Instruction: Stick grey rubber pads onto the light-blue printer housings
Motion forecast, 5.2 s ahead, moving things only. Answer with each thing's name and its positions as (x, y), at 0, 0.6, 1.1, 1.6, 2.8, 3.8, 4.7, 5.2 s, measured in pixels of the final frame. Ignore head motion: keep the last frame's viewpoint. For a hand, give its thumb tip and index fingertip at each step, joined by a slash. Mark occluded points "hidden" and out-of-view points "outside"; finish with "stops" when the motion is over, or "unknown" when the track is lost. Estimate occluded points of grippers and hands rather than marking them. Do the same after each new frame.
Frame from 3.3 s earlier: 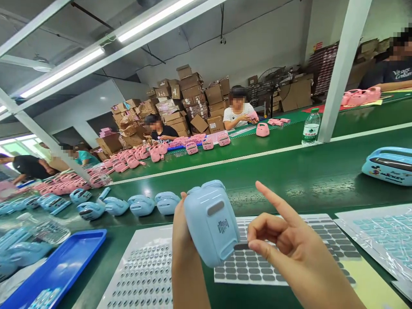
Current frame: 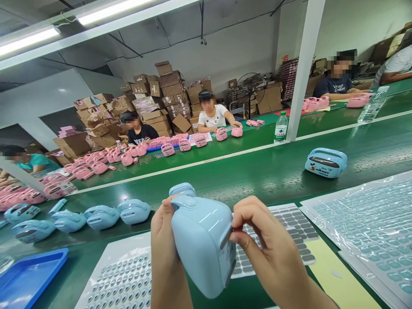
light-blue printer housing: (203, 244) (204, 245) (205, 247) (209, 246) hidden (206, 264) (220, 264) (230, 260)
grey rubber pad: (226, 238) (232, 244) (235, 240) (242, 239) (228, 266) (233, 279) (243, 277) (254, 272)
right hand: (233, 225)/(234, 232) (238, 227)/(245, 242) (249, 222)/(243, 238) (261, 234)/(247, 239) (237, 254)/(241, 236) (246, 264)/(246, 221) outside/(231, 212) outside/(221, 233)

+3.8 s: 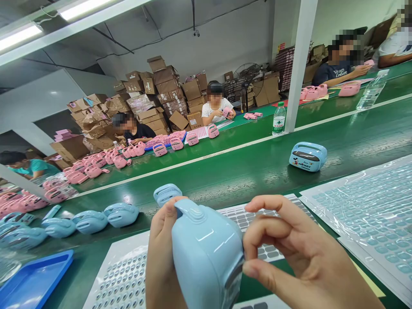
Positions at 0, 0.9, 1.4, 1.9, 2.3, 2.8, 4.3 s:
light-blue printer housing: (207, 259) (221, 257) (225, 254) (217, 249) (219, 246) (214, 233) (212, 235)
grey rubber pad: (234, 272) (244, 270) (254, 266) (253, 250) (252, 239) (251, 229) (250, 232)
left hand: (181, 199)/(189, 208) (199, 195)/(201, 202) unknown
right hand: (247, 257)/(245, 215) outside/(229, 207) (224, 305)/(219, 229) (249, 255)/(236, 260) (261, 258)/(245, 266) (259, 207)/(261, 224) (256, 219)/(258, 226)

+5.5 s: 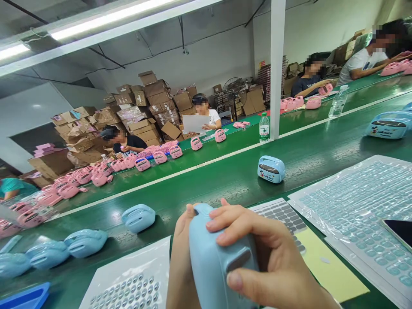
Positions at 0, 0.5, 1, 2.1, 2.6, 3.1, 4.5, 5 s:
light-blue printer housing: (219, 260) (218, 262) hidden (193, 205) (193, 213) stops
light-blue printer housing: (139, 218) (139, 218) (139, 218) (139, 218) (139, 218) (137, 226) (227, 267) (246, 274)
grey rubber pad: hidden (238, 272) (160, 190) hidden hidden hidden hidden hidden
grey rubber pad: hidden hidden hidden hidden outside outside (278, 288) (279, 281)
right hand: (221, 286)/(223, 249) (228, 288)/(210, 248) (259, 303)/(236, 282) outside outside outside outside/(278, 295) outside/(279, 292)

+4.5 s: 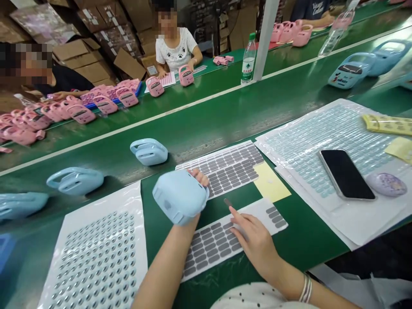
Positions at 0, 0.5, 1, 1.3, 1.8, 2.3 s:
light-blue printer housing: (180, 197) (196, 199) (212, 200) (222, 202) stops
right hand: (236, 224)/(227, 207) (234, 224)/(229, 205) (242, 198)/(242, 168) (234, 199)/(230, 173) stops

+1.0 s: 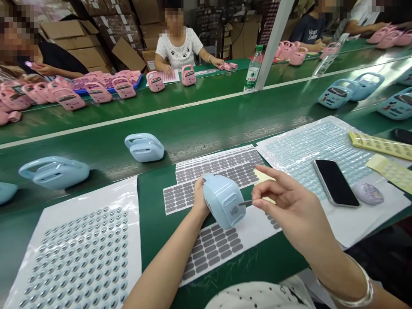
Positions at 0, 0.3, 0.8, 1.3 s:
light-blue printer housing: (217, 200) (227, 202) stops
right hand: (253, 197)/(253, 169) (245, 198)/(240, 173) stops

